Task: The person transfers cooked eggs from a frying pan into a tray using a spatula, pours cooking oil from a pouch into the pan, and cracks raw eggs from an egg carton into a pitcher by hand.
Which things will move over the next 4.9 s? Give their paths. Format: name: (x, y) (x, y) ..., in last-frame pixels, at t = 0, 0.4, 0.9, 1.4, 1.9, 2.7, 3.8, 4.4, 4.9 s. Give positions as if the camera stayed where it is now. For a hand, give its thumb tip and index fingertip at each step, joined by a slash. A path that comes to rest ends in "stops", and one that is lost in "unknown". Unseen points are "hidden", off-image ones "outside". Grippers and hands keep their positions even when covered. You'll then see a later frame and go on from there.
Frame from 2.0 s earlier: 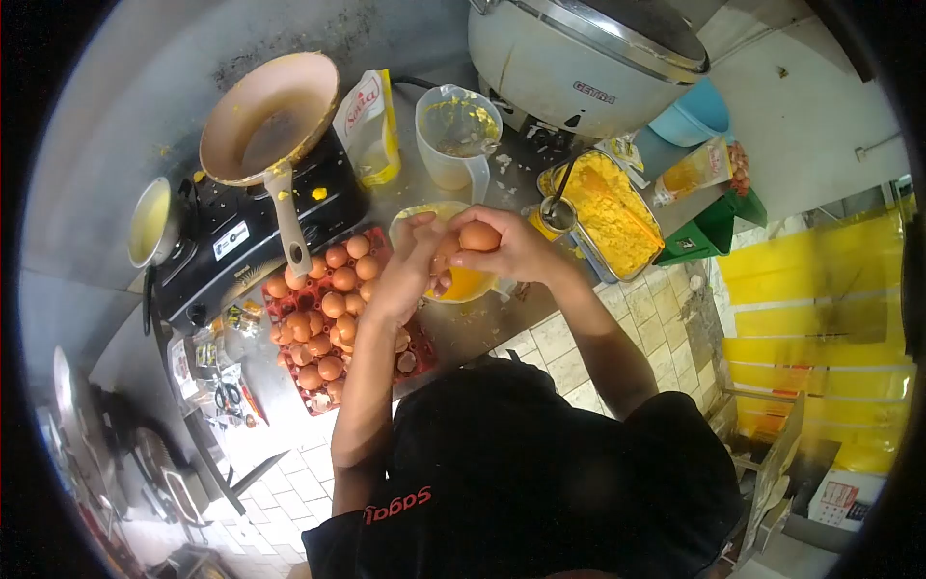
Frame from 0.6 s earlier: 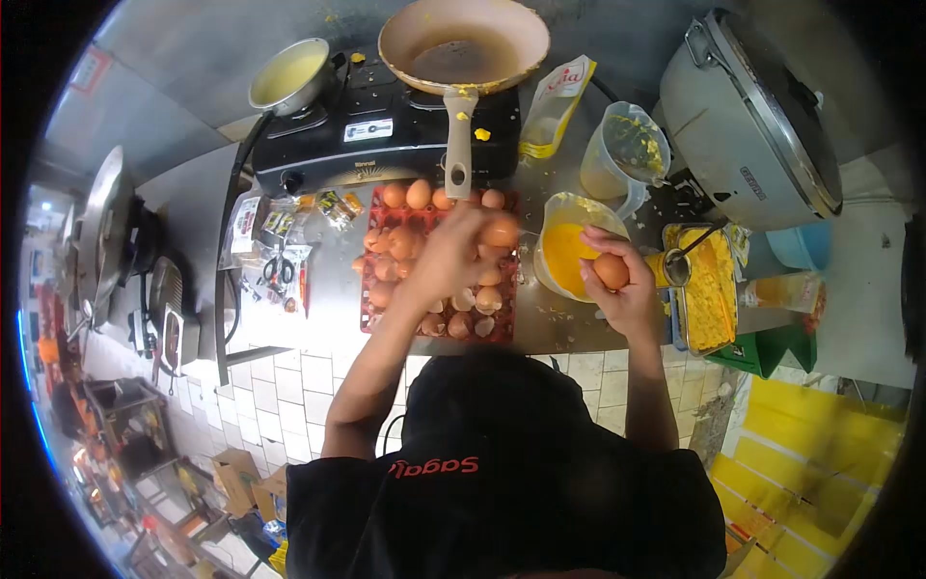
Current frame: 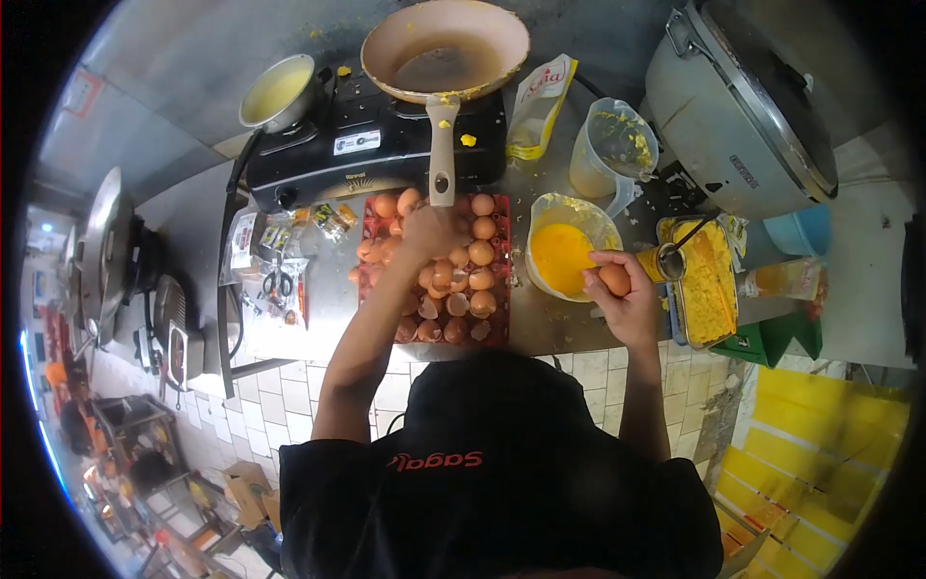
brown egg: (615, 279) (598, 262) (618, 263) (602, 241) (612, 237) (618, 230) (472, 257) hidden hidden
brown egg: hidden (487, 207) (471, 206) (572, 223) (528, 233) hidden (394, 260) (569, 230) (550, 229)
brown egg: hidden hidden hidden hidden hidden hidden (455, 241) (586, 249) (612, 239)
left hand: (469, 230)/(455, 207) (488, 248)/(487, 214) (496, 214)/(490, 213) (561, 204)/(577, 207) (529, 209)/(535, 216) (500, 225)/(483, 211) (387, 264)/(386, 243) (559, 215)/(577, 215) (540, 208)/(557, 213)
right hand: (592, 278)/(599, 258) (576, 264)/(586, 250) (592, 266)/(603, 248) (590, 241)/(617, 209) (591, 241)/(611, 224) (594, 227)/(617, 224) (466, 272)/(478, 201) (577, 252)/(602, 224) (596, 240)/(616, 215)

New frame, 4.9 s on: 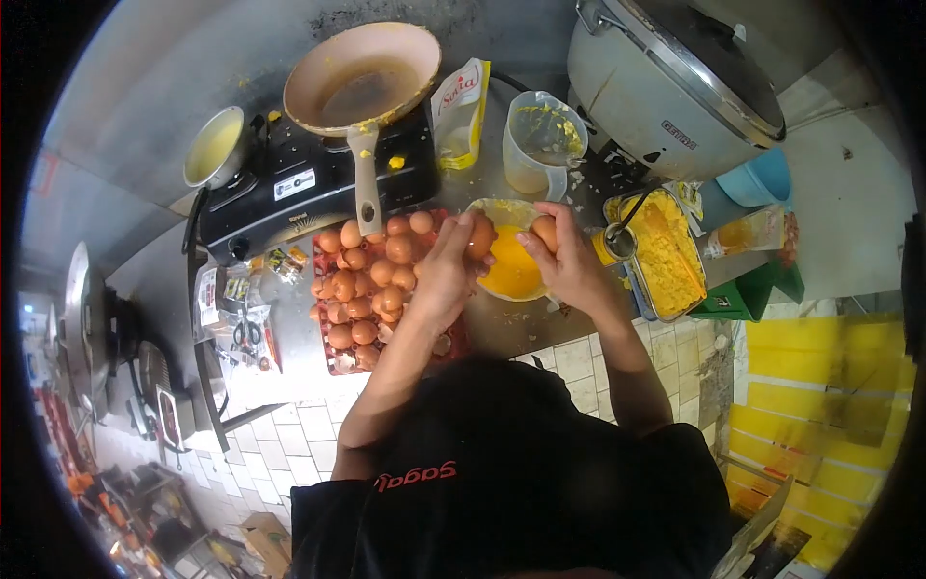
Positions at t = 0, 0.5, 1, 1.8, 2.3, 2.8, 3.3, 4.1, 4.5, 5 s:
brown egg: (479, 236) (386, 280) (379, 282) (332, 291) (296, 326) (386, 290) (496, 252) (413, 294) (390, 295) (390, 300)
brown egg: (544, 233) (544, 231) (538, 227) (409, 264) (406, 278) hidden hidden hidden hidden hidden
light brown egg: (421, 221) (421, 221) (421, 221) (421, 221) (455, 213) (514, 200) (556, 241) (533, 236) (536, 229) (545, 217)
left hand: (462, 218)/(482, 218) (369, 267)/(384, 260) (364, 272)/(380, 266) (307, 287)/(323, 280) (279, 316)/(293, 308) (380, 284)/(395, 270) (487, 239)/(493, 232) (393, 281)/(413, 270) (375, 284)/(393, 275) (376, 290)/(391, 280)
right hand: (523, 238)/(542, 208) (519, 245)/(533, 220) (514, 234)/(532, 216) (396, 269)/(401, 229) (415, 235)/(414, 221) (502, 192)/(499, 170) (534, 240)/(546, 222) (509, 247)/(530, 222) (510, 236)/(533, 214) (514, 222)/(535, 199)

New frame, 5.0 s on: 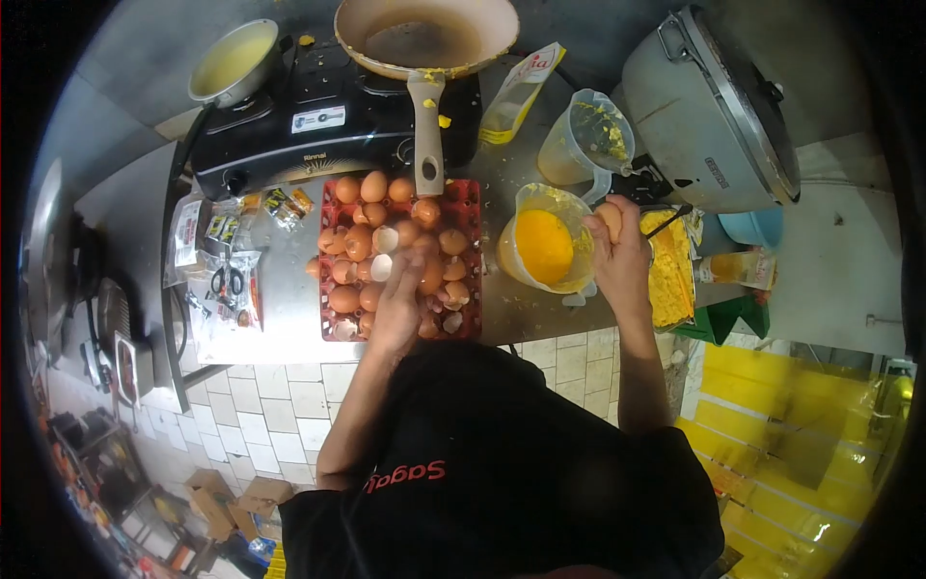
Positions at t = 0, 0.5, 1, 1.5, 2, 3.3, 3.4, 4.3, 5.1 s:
brown egg: (428, 271) (394, 271) (330, 273) (410, 280) (564, 229) (580, 222) (589, 219) (498, 255) (596, 255)
light brown egg: (608, 220) (542, 218) hidden hidden hidden hidden hidden hidden hidden
brown egg: (425, 189) (425, 189) (426, 182) (555, 199) (632, 236) (629, 240) (632, 242) (461, 253) hidden
brown egg: (401, 191) (401, 191) (401, 191) (401, 191) (401, 191) (401, 191) (401, 191) (401, 191) (370, 186)
left hand: (417, 257)/(430, 248) (379, 260)/(395, 250) (315, 263)/(331, 250) (398, 263)/(412, 252) (562, 212)/(569, 213) (567, 238)/(582, 211) (571, 236)/(593, 212) (425, 268)/(442, 238) (389, 206)/(369, 180)
right hand: (584, 219)/(605, 202) (529, 216)/(528, 197) (413, 199)/(422, 186) (559, 204)/(554, 178) (603, 238)/(623, 214) (609, 240)/(618, 223) (613, 240)/(622, 223) (481, 264)/(483, 238) (568, 256)/(577, 238)

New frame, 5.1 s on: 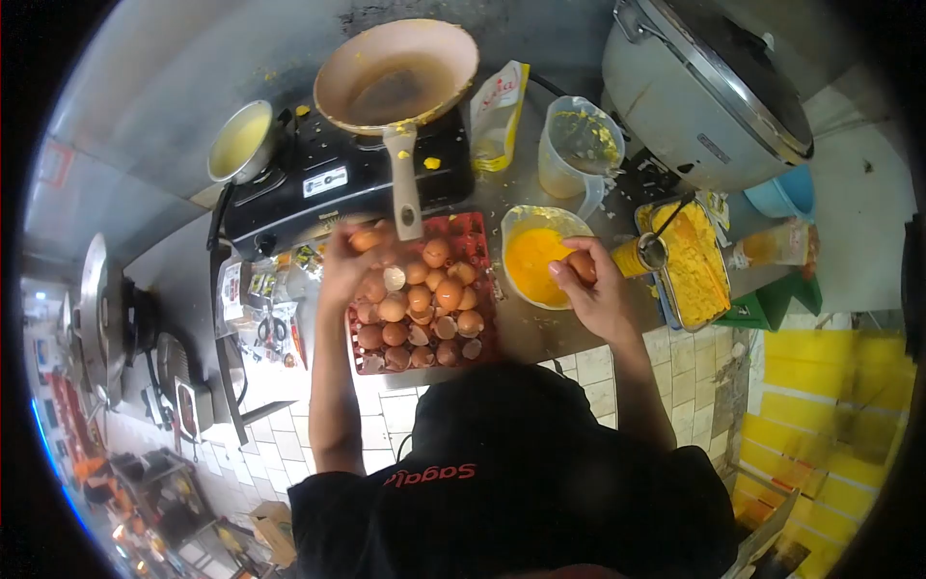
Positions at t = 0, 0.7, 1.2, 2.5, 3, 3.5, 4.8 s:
brown egg: (580, 266) (574, 258) (590, 240) (577, 237) hidden hidden hidden
brown egg: (368, 237) (545, 244) (524, 250) (375, 228) (398, 266) (531, 261) (366, 266)
light brown egg: (383, 233) (383, 233) (383, 233) hidden (367, 280) (580, 251) (582, 241)
left hand: (386, 252)/(366, 232) (541, 234)/(557, 235) (514, 224)/(536, 229) (386, 232)/(367, 220) (408, 276)/(372, 261) (534, 247)/(540, 249) (383, 252)/(379, 255)
right hand: (550, 273)/(560, 252) (566, 259)/(585, 225) (575, 248)/(585, 226) (549, 243)/(559, 224) (441, 316)/(435, 255) (557, 259)/(574, 225) (559, 250)/(581, 226)

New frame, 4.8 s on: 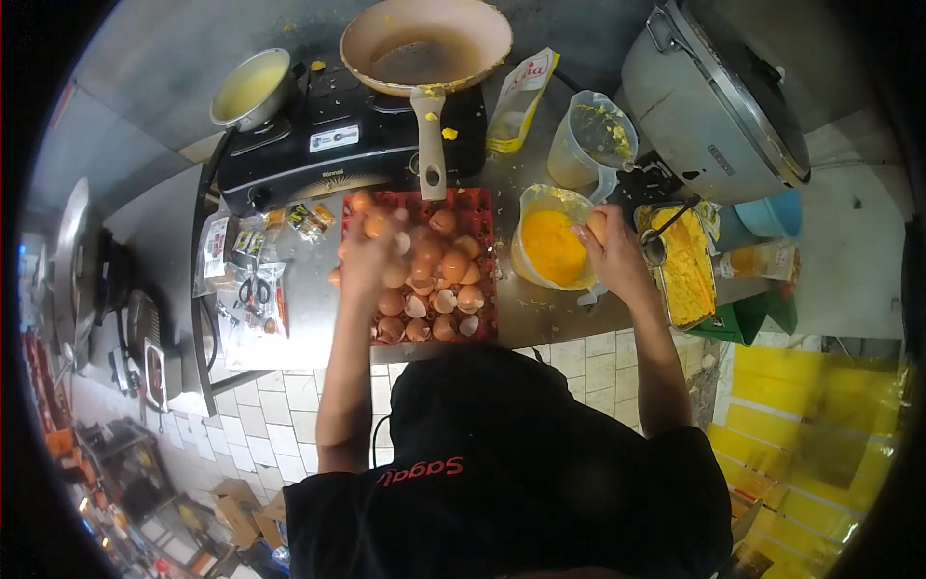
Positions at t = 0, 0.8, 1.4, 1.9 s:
brown egg: (378, 224) (348, 197) (326, 201) (483, 247)
light brown egg: (598, 226) (609, 217) (573, 245) hidden
brown egg: (360, 203) (327, 209) (297, 216) (438, 249)
left hand: (400, 211)/(393, 215) (372, 201)/(345, 192) (323, 203)/(310, 200) (477, 266)/(445, 231)
right hand: (578, 231)/(599, 211) (591, 217)/(611, 198) (582, 224)/(563, 215) (493, 286)/(495, 216)

